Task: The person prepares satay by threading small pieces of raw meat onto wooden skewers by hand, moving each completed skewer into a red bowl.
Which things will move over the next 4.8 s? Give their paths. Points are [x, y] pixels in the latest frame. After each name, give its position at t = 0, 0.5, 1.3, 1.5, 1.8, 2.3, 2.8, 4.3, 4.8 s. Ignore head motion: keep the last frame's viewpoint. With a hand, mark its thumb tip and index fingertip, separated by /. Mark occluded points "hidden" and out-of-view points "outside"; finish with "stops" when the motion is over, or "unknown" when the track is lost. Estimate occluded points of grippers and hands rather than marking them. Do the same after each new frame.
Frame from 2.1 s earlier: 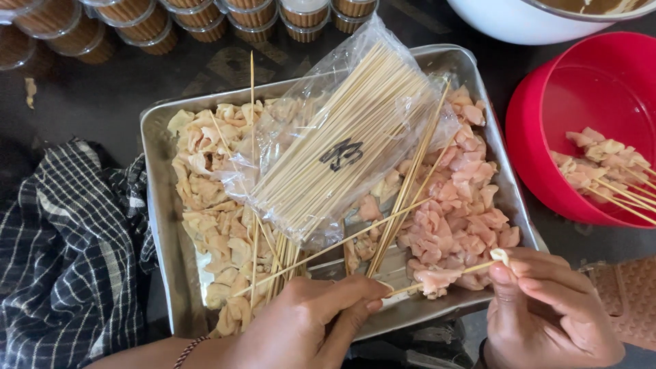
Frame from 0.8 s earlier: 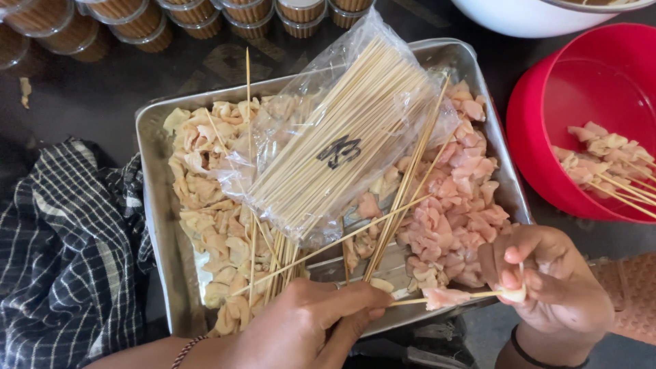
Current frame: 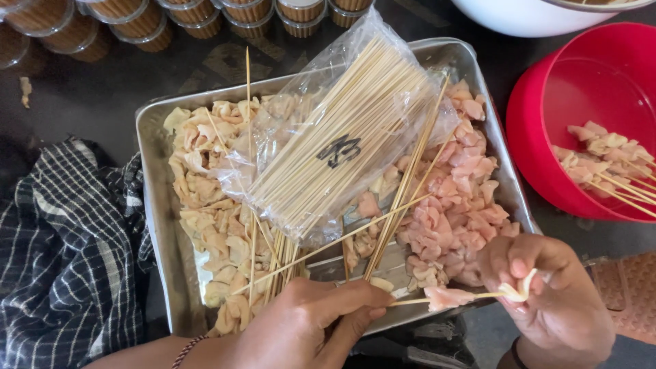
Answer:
wooden skewer with meat: [408, 301] [407, 295] [404, 290] [402, 283] [402, 288] [399, 282] [400, 282] [389, 271] [379, 255]
pale strip of chicken skin: [518, 290] [500, 272] [486, 268] [483, 254] [512, 259] [490, 247] [486, 244] [448, 244] [432, 229]
left hand: [370, 317]/[384, 306] [364, 312]/[382, 303] [362, 310]/[376, 303] [362, 304]/[373, 302] [362, 302]/[378, 297] [359, 303]/[374, 294] [355, 302]/[377, 291] [331, 299]/[357, 267] [339, 284]/[347, 254]
right hand: [535, 285]/[520, 285] [510, 274]/[520, 262] [510, 262]/[503, 242] [497, 248]/[499, 236] [509, 254]/[513, 254] [507, 248]/[513, 239] [513, 245]/[496, 231] [455, 252]/[435, 233] [444, 257]/[452, 235]

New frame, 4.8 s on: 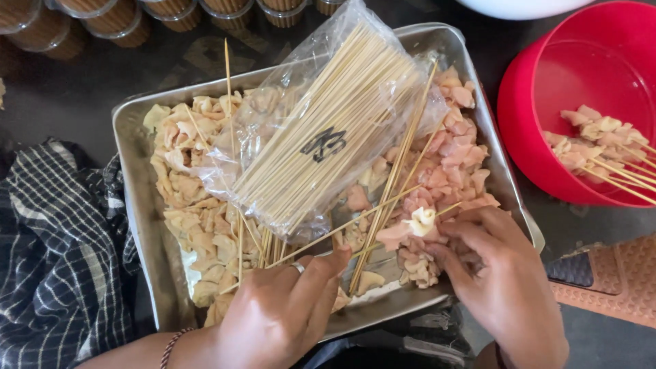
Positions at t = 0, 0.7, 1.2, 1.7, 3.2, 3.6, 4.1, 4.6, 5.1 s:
wooden skewer with meat: [369, 248] [376, 256] [380, 261] [386, 268] [393, 281] stops
pale strip of chicken skin: [421, 220] [426, 230] [435, 243] [445, 254] [452, 263] [450, 258] [453, 261] [447, 255] [448, 255]
pink piece of raw chicken: hidden hidden [471, 245] [490, 248] [500, 248] [488, 244] [492, 247] [493, 236] [492, 239]
left hand: [329, 279]/[336, 248] [331, 286]/[341, 256] [335, 292]/[349, 265] [335, 301]/[354, 271] [337, 304]/[363, 278] [331, 310]/[363, 276] [329, 305]/[360, 276] [322, 302]/[358, 272] [335, 306]/[357, 276]
right hand: [436, 248]/[443, 226] [426, 255]/[427, 247] [471, 261]/[478, 238] [497, 257]/[494, 234] [533, 242]/[513, 243] [511, 243]/[494, 246] [536, 263]/[445, 195] [529, 257]/[463, 231] [510, 252]/[456, 260]

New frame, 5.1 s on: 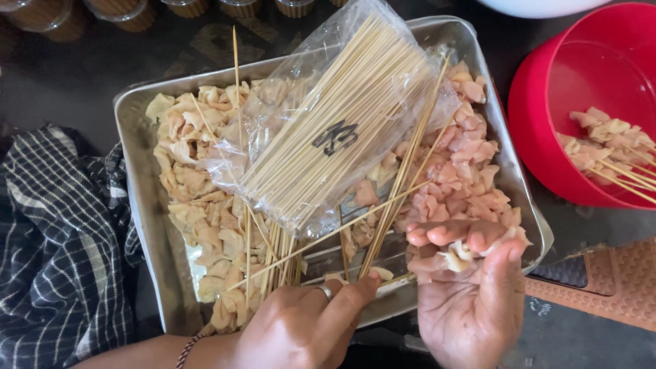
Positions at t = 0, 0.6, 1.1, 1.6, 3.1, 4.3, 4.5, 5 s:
left hand: [341, 306]/[365, 276] [337, 299]/[364, 277] [337, 295]/[359, 271] [342, 311]/[374, 275] [353, 303]/[373, 284] [358, 299]/[369, 279] [355, 300]/[371, 282] [357, 306]/[372, 288]
right hand: [523, 254]/[468, 262] [532, 254]/[450, 225] [518, 240]/[471, 247] [499, 239]/[460, 270] [520, 241]/[494, 233] [510, 256]/[470, 237] [522, 259]/[493, 239] [539, 258]/[499, 254]

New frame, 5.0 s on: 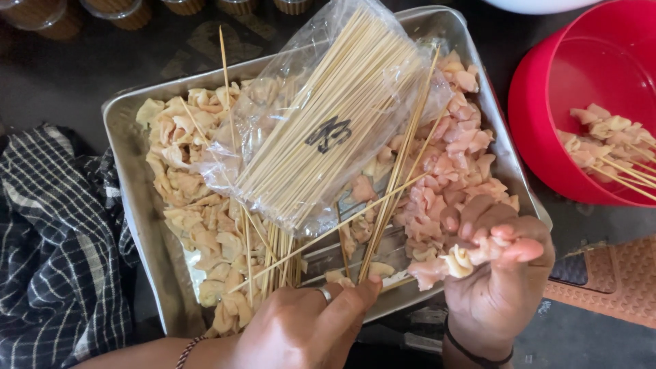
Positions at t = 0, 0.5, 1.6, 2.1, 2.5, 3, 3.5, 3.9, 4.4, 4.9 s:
wooden skewer with meat: [403, 282] [404, 284] [401, 278] [402, 280] [400, 276] [388, 273] [397, 285] [399, 276] [386, 266] outside
pale strip of chicken skin: [459, 261] [463, 268] [456, 255] [460, 262] [455, 252] [443, 243] [457, 252] [456, 249] [439, 233] outside
pink piece of raw chicken: [492, 248] [499, 260] [485, 246] [492, 254] [484, 238] [473, 225] [489, 234] [491, 230] [471, 213] outside
left hand: [351, 306]/[366, 287] [352, 301]/[366, 287] [352, 300]/[363, 283] [353, 303]/[366, 285] [356, 302]/[364, 283] [353, 299]/[352, 283] [352, 317]/[354, 303] [357, 301]/[353, 296] [354, 293]/[349, 282] [355, 299]/[342, 271]
right hand: [532, 255]/[493, 251] [549, 251]/[497, 260] [507, 254]/[498, 242] [523, 255]/[476, 239] [529, 258]/[476, 221] [407, 266]/[393, 277] [430, 276]/[411, 285] [442, 286]/[409, 232] [394, 283]/[362, 256] outside

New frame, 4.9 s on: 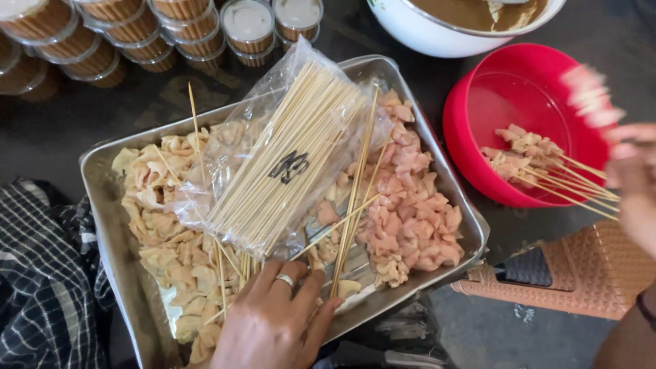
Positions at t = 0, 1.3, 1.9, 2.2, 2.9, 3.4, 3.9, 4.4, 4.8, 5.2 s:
wooden skewer with meat: [618, 144] [533, 172] stops
wooden skewer: [297, 255] [334, 256] [327, 255] [330, 264] [330, 266] [331, 267] [332, 270] stops
pale strip of chicken skin: [591, 100] [501, 151] stops
pink piece of raw chicken: [579, 79] [485, 141] stops
small pink piece of raw chicken: hidden hidden [448, 215] [435, 212] hidden hidden [442, 220] [447, 232] [453, 230] [441, 225]
left hand: [331, 301]/[318, 277] [313, 271]/[313, 255] [309, 272]/[308, 263] [317, 278]/[312, 271] [320, 279]/[314, 270] [319, 279]/[312, 272] [319, 282]/[313, 270] [320, 294]/[322, 270] stops
right hand: [604, 160]/[596, 155] [390, 249]/[391, 225] [463, 217]/[449, 210] [442, 222]/[437, 211] [399, 246]/[402, 222] [396, 246]/[395, 224] [464, 223]/[438, 215] [462, 236]/[444, 228] [462, 232]/[448, 231] [446, 232]/[435, 219]

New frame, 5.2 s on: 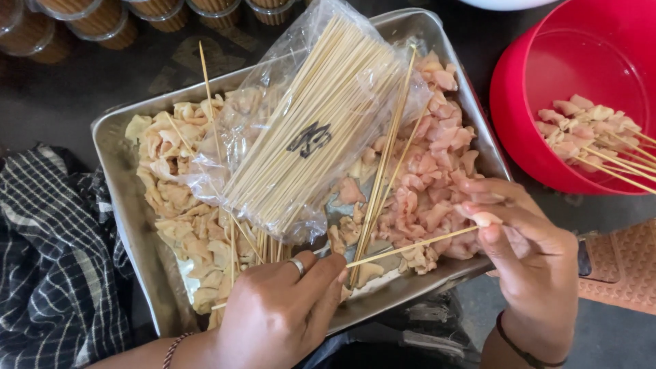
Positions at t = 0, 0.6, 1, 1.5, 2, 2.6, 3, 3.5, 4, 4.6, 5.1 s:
wooden skewer: [352, 265] [352, 273] [356, 279] [355, 285] [352, 280] [349, 273] [352, 276] [344, 263] [348, 268] [347, 269] [349, 275]
small pink piece of raw chicken: [482, 217] [488, 240] [492, 250] [478, 267] [458, 267] [464, 243] [473, 246] [457, 221] [466, 226] [486, 228] [493, 240]
left hand: [333, 283]/[337, 259] [330, 292]/[339, 264] [328, 294]/[346, 269] [319, 300]/[347, 275] [323, 296]/[345, 272] [317, 291]/[335, 267] [326, 292]/[338, 269] [314, 279]/[330, 253] [323, 288]/[344, 253] [322, 290]/[342, 254] [317, 292]/[342, 257]
right hand: [488, 227]/[475, 210] [500, 242]/[480, 238] [495, 250]/[478, 240] [476, 269]/[460, 252] [462, 274]/[440, 248] [474, 248]/[462, 241] [494, 230]/[481, 229] [488, 227]/[466, 211] [458, 238]/[447, 226] [500, 232]/[483, 211] [504, 240]/[489, 232]

